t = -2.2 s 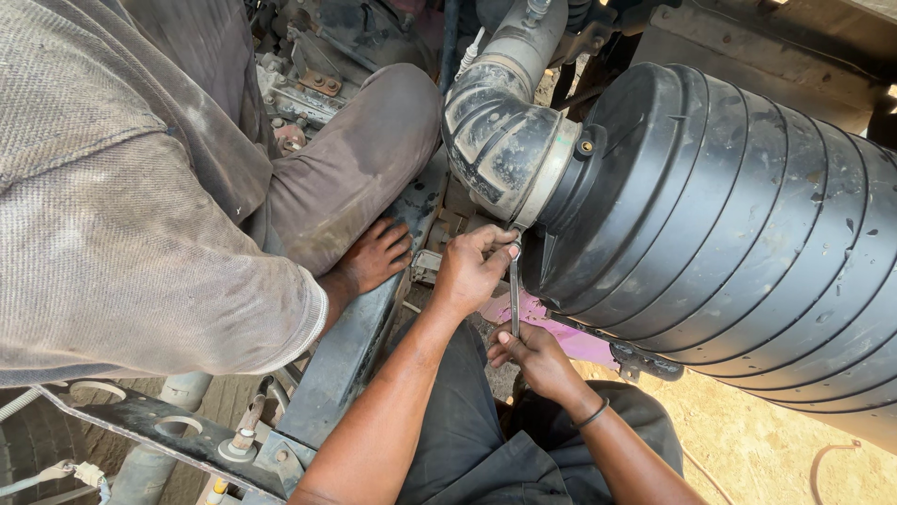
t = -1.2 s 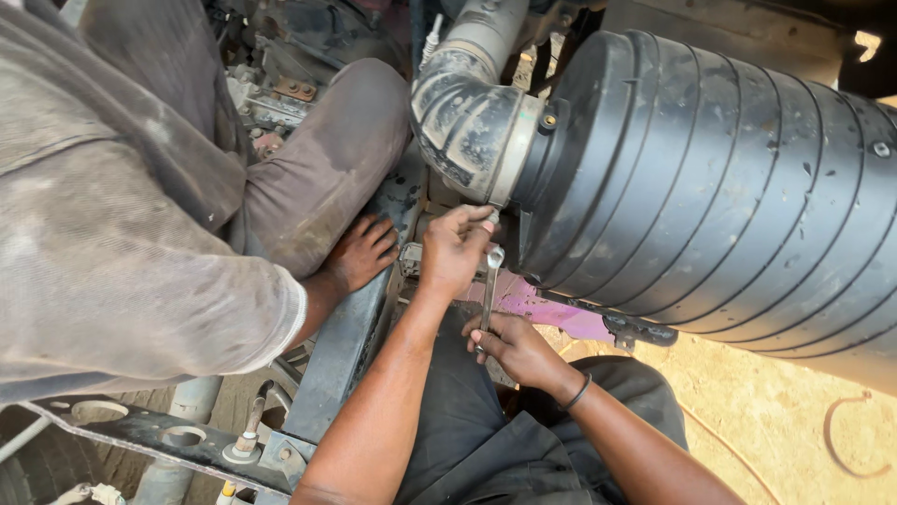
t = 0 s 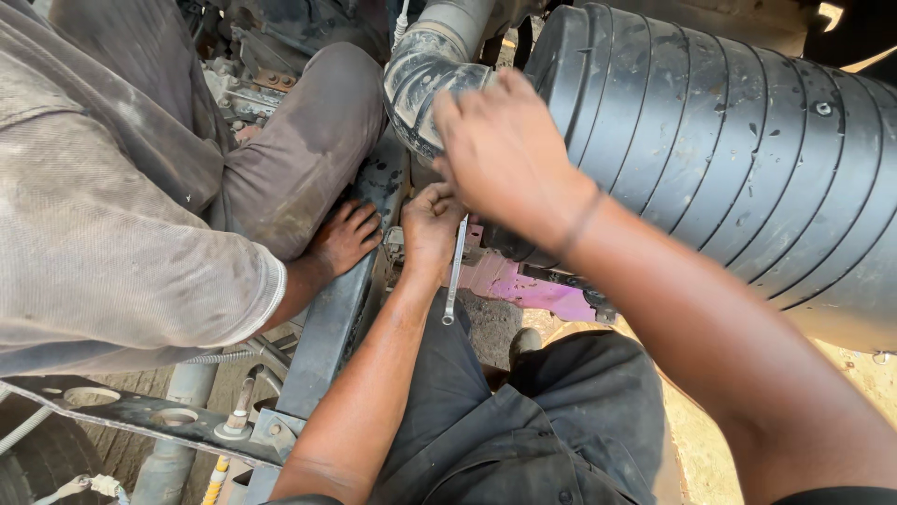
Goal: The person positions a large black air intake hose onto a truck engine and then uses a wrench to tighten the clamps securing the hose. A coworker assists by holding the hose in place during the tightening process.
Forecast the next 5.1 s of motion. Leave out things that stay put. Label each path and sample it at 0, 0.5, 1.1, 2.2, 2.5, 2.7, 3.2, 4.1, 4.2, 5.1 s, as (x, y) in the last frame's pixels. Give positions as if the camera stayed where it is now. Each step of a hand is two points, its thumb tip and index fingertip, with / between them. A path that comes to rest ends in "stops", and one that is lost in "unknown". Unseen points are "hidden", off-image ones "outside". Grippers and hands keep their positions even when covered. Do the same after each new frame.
silver double-ended ring wrench: (455, 267) (458, 256) (398, 212) (439, 225) (412, 236) (451, 247) (387, 283) (267, 254) (275, 268) (296, 295)
left hand: (467, 198)/(466, 188) (464, 199)/(471, 211) (460, 200)/(442, 207) (465, 197)/(459, 211) (448, 203)/(440, 216) (460, 203)/(470, 224) (383, 239)/(389, 261) (285, 215)/(300, 216) (292, 253)/(305, 259) (321, 304)/(315, 278)
right hand: (450, 153)/(458, 112) (475, 161)/(498, 108) (471, 164)/(490, 107) (468, 158)/(494, 102) (468, 161)/(490, 105) (471, 160)/(490, 106) (471, 163)/(490, 108) (478, 159)/(496, 113) (480, 157)/(497, 107) (478, 165)/(501, 113)

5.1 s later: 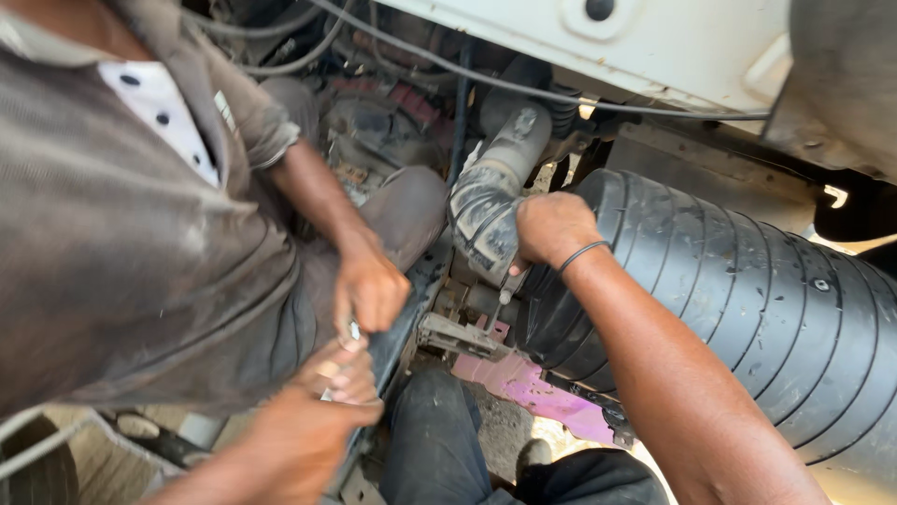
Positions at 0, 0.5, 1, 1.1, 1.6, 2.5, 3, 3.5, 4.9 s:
silver double-ended ring wrench: (341, 365) (319, 371) (264, 327) (307, 388) (489, 420) (494, 356) (435, 305) (477, 353) (492, 360)
left hand: (360, 377)/(360, 352) (325, 365)/(326, 368) (255, 388)/(256, 371) (296, 429)/(300, 413) (503, 350)/(508, 355) (490, 294)/(498, 309) (494, 301)/(480, 301) (490, 292)/(497, 308) (496, 292)/(507, 314)
right hand: (517, 274)/(542, 234) (513, 263)/(533, 228) (514, 268)/(535, 230) (517, 268)/(537, 228) (518, 252)/(534, 217) (508, 265)/(533, 224) (503, 265)/(526, 221) (497, 260)/(520, 229) (508, 271)/(530, 227)

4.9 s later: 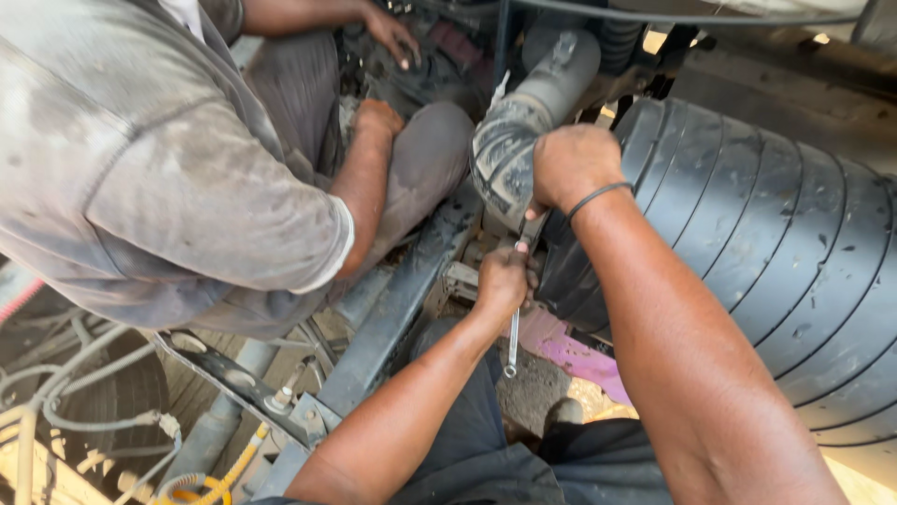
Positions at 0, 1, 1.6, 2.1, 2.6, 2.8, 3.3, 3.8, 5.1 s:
silver double-ended ring wrench: (516, 311) (492, 306) (495, 295) (466, 283) (514, 304) (500, 298) (474, 299) (519, 308) (522, 305)
left hand: (524, 242)/(535, 266) (511, 247)/(519, 268) (521, 243)/(517, 263) (508, 243)/(500, 256) (510, 251)/(524, 264) (521, 246)/(520, 264) (503, 258)/(506, 273) (519, 256)/(533, 271) (518, 250)/(531, 263)
right hand: (534, 218)/(562, 171) (536, 205)/(557, 166) (523, 202)/(549, 185) (521, 204)/(538, 184) (518, 201)/(547, 192) (521, 205)/(553, 189) (530, 208)/(553, 174) (524, 205)/(552, 182) (532, 210)/(562, 177)

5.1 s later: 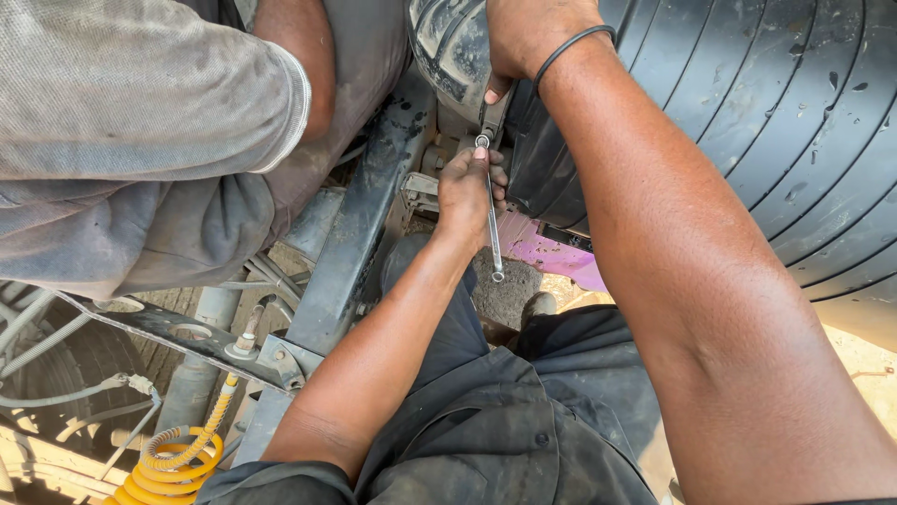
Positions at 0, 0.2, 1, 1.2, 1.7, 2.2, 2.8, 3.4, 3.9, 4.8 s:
silver double-ended ring wrench: (491, 209) (484, 209) (486, 211) (479, 212) (419, 172) (481, 210) (462, 208) (484, 218) (485, 213) (469, 216)
left hand: (480, 147)/(496, 161) (483, 144)/(496, 161) (476, 149)/(492, 162) (476, 151)/(492, 165) (472, 149)/(461, 165) (480, 151)/(493, 162) (478, 140)/(485, 160) (475, 151)/(491, 164) (484, 140)/(497, 160) (495, 148)/(497, 171)

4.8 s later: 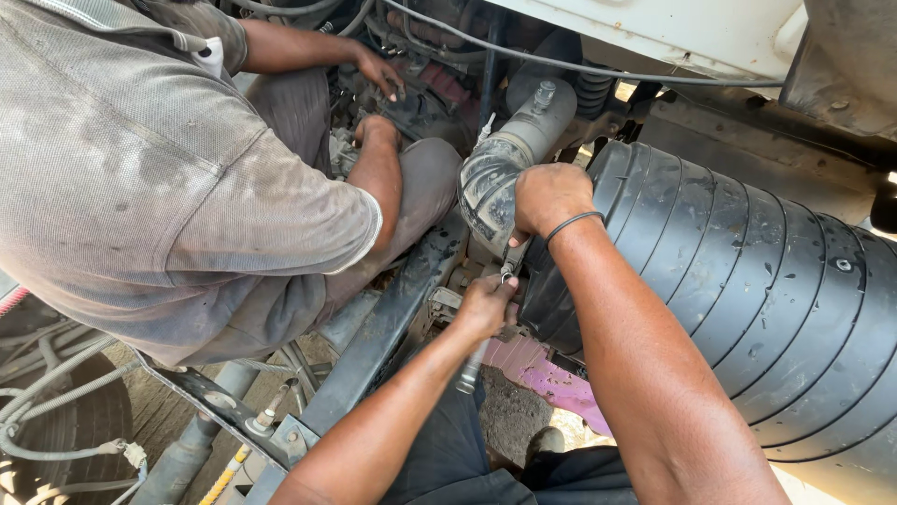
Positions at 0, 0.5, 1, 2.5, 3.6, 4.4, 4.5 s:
silver double-ended ring wrench: (485, 334) (491, 328) (443, 271) (459, 304) (496, 333) stops
left hand: (514, 278)/(514, 298) (508, 274)/(508, 297) (499, 279)/(487, 275) (498, 278)/(491, 283) (506, 275)/(513, 292) stops

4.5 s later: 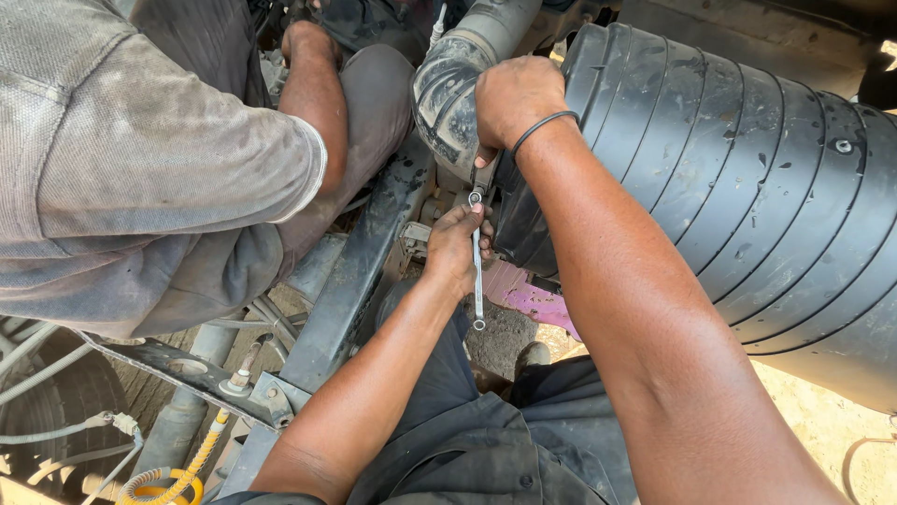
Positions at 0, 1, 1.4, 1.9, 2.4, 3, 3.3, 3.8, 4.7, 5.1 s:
silver double-ended ring wrench: (476, 262) (481, 261) (419, 215) (461, 258) (416, 215) (479, 261) (483, 259) (433, 232) (414, 216) (457, 257)
left hand: (479, 209)/(486, 218) (476, 209)/(491, 214) (471, 203)/(463, 201) (472, 205)/(483, 221) (474, 203)/(469, 203) (477, 204)/(488, 220) (479, 207)/(490, 222) (472, 207)/(463, 218) (466, 207)/(454, 210) (470, 205)/(481, 221)

